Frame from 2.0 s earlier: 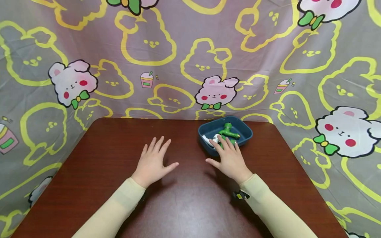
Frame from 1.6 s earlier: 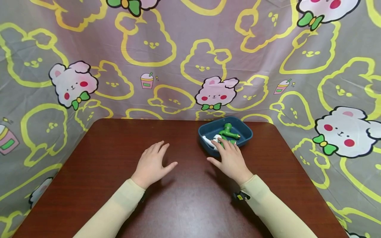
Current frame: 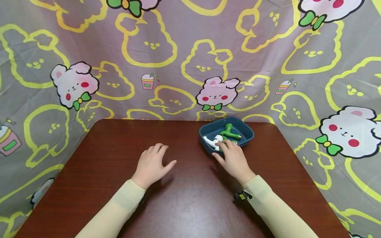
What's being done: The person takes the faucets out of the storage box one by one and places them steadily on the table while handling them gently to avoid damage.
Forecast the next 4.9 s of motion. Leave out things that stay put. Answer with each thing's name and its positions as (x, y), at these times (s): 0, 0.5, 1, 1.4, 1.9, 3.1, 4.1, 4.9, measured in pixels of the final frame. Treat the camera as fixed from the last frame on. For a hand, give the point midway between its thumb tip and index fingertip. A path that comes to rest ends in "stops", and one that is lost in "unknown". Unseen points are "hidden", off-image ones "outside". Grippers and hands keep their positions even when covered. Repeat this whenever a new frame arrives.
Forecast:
right hand: (214, 150) (214, 151) (214, 152) (215, 153) (216, 153) (216, 153) (213, 154) (209, 157)

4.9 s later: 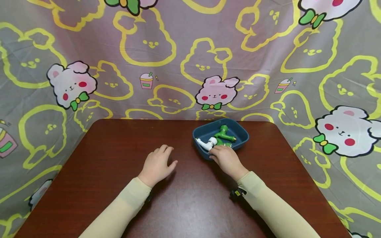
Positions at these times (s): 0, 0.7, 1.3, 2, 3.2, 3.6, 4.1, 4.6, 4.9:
dark blue plastic storage box: (221, 139) (217, 139) (215, 140) (211, 141) (207, 142) stops
left hand: (174, 155) (176, 156) (178, 157) (181, 158) (186, 159) stops
right hand: (209, 157) (206, 158) (203, 158) (199, 160) (194, 162) (194, 163) (194, 163) (202, 156) (212, 147)

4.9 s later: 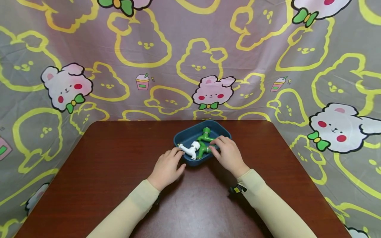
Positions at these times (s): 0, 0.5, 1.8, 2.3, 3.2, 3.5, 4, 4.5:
left hand: (184, 159) (181, 157) (181, 158) (181, 157) (177, 155) (176, 154) (174, 153) (172, 151)
right hand: (210, 147) (225, 135) (228, 137) (228, 137) (226, 142) (226, 143) (225, 147) (224, 149)

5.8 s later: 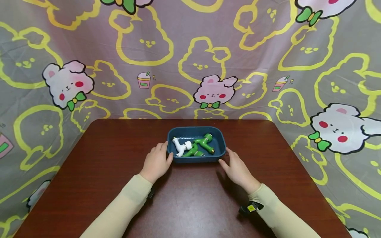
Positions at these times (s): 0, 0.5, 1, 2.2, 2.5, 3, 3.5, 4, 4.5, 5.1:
right hand: (223, 154) (226, 148) (225, 141) (223, 141) (223, 142) (223, 144) (223, 145) (223, 146) stops

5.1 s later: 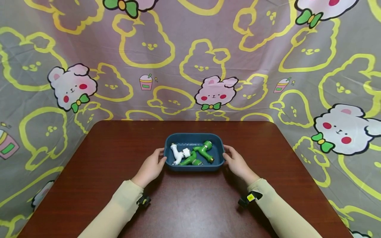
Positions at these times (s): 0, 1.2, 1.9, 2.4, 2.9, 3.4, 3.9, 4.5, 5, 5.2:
left hand: (165, 153) (163, 157) (162, 159) (163, 158) (167, 157) (171, 159) stops
right hand: (223, 150) (223, 154) (223, 155) (223, 155) (227, 151) (226, 149) (224, 149) (221, 148) (215, 149) (214, 149)

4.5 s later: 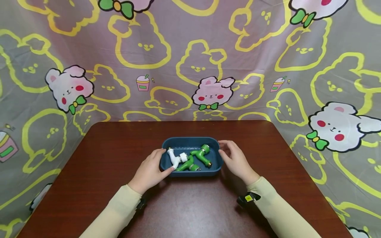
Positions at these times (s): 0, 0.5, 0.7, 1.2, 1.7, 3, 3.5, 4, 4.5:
right hand: (219, 147) (213, 148) (212, 148) (208, 146) (207, 146) (206, 151) (205, 152) stops

